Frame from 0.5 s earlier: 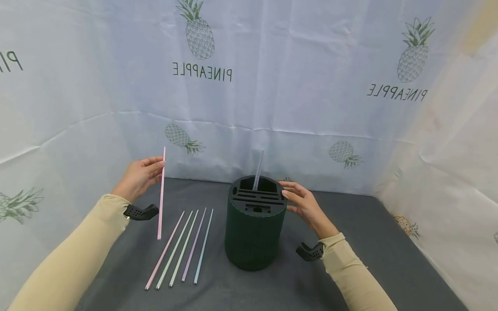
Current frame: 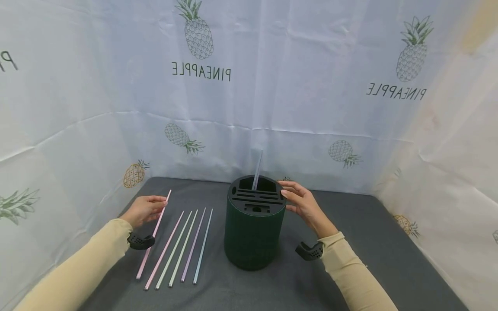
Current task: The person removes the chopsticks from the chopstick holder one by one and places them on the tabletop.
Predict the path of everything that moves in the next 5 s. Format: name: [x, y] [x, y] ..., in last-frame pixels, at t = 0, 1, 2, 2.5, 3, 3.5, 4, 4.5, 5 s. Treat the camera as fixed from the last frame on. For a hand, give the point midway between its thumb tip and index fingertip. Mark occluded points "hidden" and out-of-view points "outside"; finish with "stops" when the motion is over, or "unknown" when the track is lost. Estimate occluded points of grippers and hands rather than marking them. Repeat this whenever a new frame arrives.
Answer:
pink chopstick: [154, 235] [155, 249] stops
light blue chopstick: [256, 178] [256, 178] [256, 178] [256, 178] [256, 178] [256, 178] [256, 178] [252, 173] [223, 122]
left hand: [165, 205] [167, 223] [168, 227] [178, 199] [221, 156] [257, 157] [260, 164] [254, 156] [208, 89]

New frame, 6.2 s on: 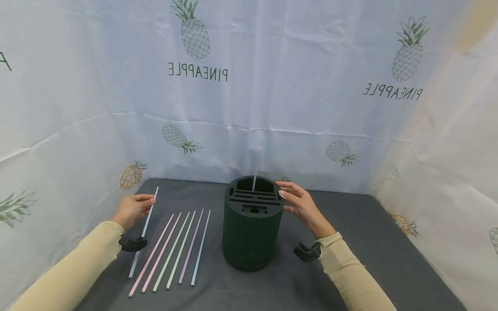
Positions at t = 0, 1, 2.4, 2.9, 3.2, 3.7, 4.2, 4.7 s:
light blue chopstick: [144, 232] [144, 253] stops
left hand: [151, 201] [156, 226] [158, 207] [193, 158] [228, 149] [256, 156] [257, 165] [254, 156]

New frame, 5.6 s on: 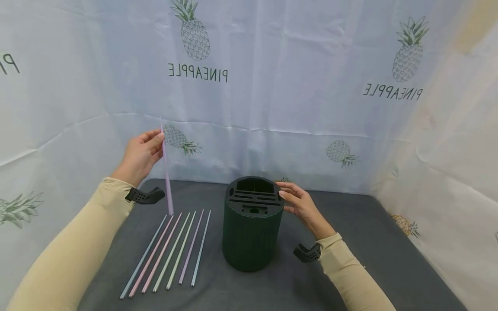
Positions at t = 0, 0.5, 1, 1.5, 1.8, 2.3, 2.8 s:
purple chopstick: [167, 168] [142, 222] [136, 247] [136, 253] stops
left hand: [160, 132] [152, 190] [149, 218] [150, 226] stops

